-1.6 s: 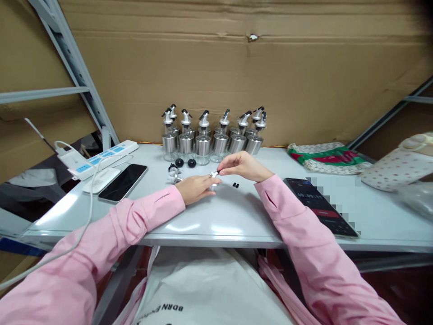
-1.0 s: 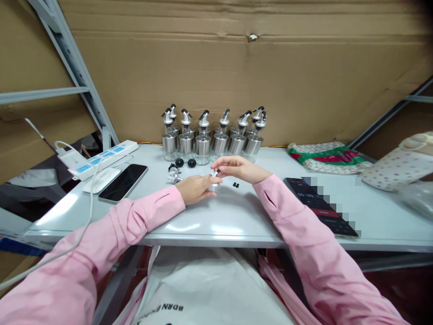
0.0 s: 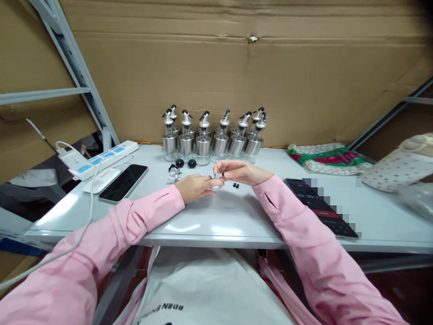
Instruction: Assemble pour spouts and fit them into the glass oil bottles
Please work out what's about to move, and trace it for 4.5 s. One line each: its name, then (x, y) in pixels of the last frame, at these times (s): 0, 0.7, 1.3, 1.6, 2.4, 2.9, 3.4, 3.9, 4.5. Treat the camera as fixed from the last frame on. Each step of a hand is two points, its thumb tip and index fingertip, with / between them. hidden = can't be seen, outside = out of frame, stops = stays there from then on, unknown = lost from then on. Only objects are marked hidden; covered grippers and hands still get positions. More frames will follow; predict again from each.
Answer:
silver pour spout: (217, 180) (229, 145) (229, 145) (229, 147) (218, 161) (216, 163) (213, 172) stops
black ribbed stopper: (173, 168) (176, 160) (178, 155) (205, 161) (208, 166) (208, 167) (211, 178) (212, 182) (213, 182)
small black spout cap: (223, 174) (241, 140) (241, 140) (239, 142) (231, 158) (228, 161) hidden hidden hidden
left hand: (216, 194)/(219, 186) (179, 163)/(172, 163) (180, 157)/(181, 149) (202, 166)/(199, 152) (203, 174)/(203, 166) (204, 175)/(204, 165) (214, 187)/(218, 167) (217, 192)/(216, 174) (217, 191)/(216, 176)
right hand: (224, 177)/(216, 174) (241, 141)/(238, 138) (241, 140)/(237, 138) (239, 144)/(232, 141) (230, 161)/(224, 152) (228, 164)/(222, 155) (220, 169)/(211, 161) (216, 170)/(208, 164) (215, 171)/(208, 168)

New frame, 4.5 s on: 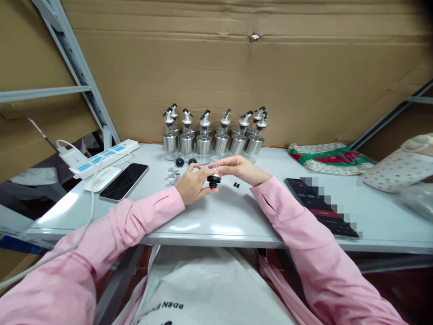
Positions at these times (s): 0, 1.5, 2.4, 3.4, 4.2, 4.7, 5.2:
silver pour spout: (214, 174) (209, 169) (207, 173) (206, 175) (216, 150) (221, 146) (233, 148)
black ribbed stopper: (214, 181) (209, 172) (206, 176) (206, 180) (217, 157) (221, 153) (233, 154)
black ribbed stopper: (179, 162) (179, 162) (179, 162) (179, 162) (179, 162) (183, 164) (186, 169)
left hand: (218, 190)/(217, 175) (210, 174)/(212, 166) (206, 181)/(209, 160) (205, 184)/(199, 175) (176, 162)/(179, 157) (187, 164)/(191, 166) (191, 169)/(199, 159)
right hand: (216, 171)/(209, 167) (211, 175)/(212, 169) (210, 183)/(209, 174) (210, 186)/(213, 176) (215, 163)/(224, 154) (219, 158)/(229, 150) (231, 158)/(234, 144)

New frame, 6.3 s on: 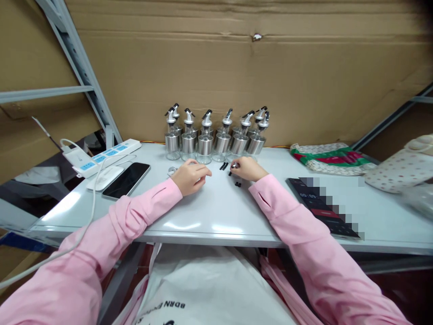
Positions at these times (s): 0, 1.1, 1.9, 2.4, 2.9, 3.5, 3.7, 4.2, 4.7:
silver pour spout: (235, 166) (215, 171) (210, 174) (212, 179) (211, 175) (210, 173) stops
black spout lever: (230, 172) hidden (230, 156) (222, 164) (214, 160) (210, 164) stops
left hand: (203, 177)/(210, 178) (213, 176)/(210, 178) (208, 168)/(208, 168) (215, 171)/(210, 175) (213, 168)/(209, 170) (210, 166)/(207, 169) stops
right hand: (233, 169)/(231, 169) (212, 175)/(212, 177) (223, 155)/(218, 154) (213, 164)/(215, 166) (215, 163)/(209, 163) (212, 169)/(203, 162) (212, 170)/(202, 164) (213, 166)/(213, 174) (213, 167)/(214, 169)

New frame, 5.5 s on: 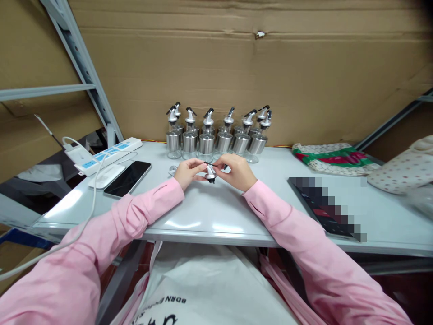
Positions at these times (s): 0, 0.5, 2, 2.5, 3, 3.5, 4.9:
silver pour spout: (210, 172) (216, 168) (218, 173) stops
black spout lever: (208, 164) (211, 165) (214, 168) (214, 168) (214, 168) (215, 171) (213, 168)
left hand: (211, 165)/(206, 166) (213, 170)/(208, 172) (215, 173)/(211, 172) (215, 174)/(211, 169) (214, 174)/(212, 167) (215, 175)/(212, 172) (216, 176)/(211, 177)
right hand: (214, 167)/(215, 169) (214, 173)/(209, 163) (208, 178)/(211, 160) (209, 177)/(211, 160) (209, 177)/(211, 160) (210, 179)/(211, 169) (209, 180)/(211, 161)

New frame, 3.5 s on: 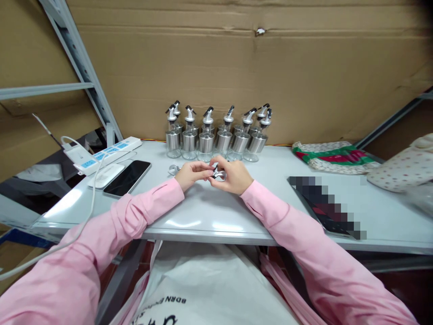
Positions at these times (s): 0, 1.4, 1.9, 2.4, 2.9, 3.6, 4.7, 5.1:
left hand: (215, 174)/(212, 171) (216, 175)/(210, 176) (215, 173)/(212, 177) (217, 175)/(210, 179) (216, 172)/(209, 180) (216, 174)/(211, 179) (216, 179)/(208, 182) (216, 177)/(206, 182)
right hand: (210, 178)/(211, 167) (209, 179)/(211, 160) (207, 178)/(212, 158) (208, 179)/(210, 160) (208, 180)/(213, 171) (208, 180)/(214, 172) (204, 182)/(209, 164) (204, 182)/(209, 165)

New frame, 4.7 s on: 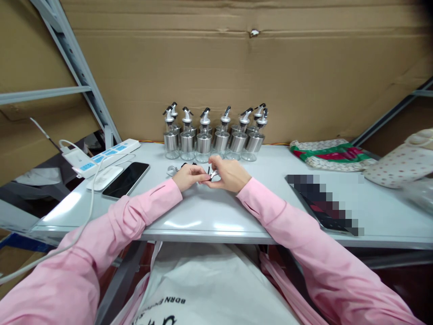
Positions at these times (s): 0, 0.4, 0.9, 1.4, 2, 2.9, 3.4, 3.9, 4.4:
right hand: (202, 183)/(207, 165) (202, 183)/(207, 165) (204, 180)/(208, 172) (204, 181)/(208, 172) (204, 181)/(208, 173) (209, 185)/(209, 179) (208, 185)/(210, 181) (204, 181)/(208, 171) (207, 183)/(210, 176)

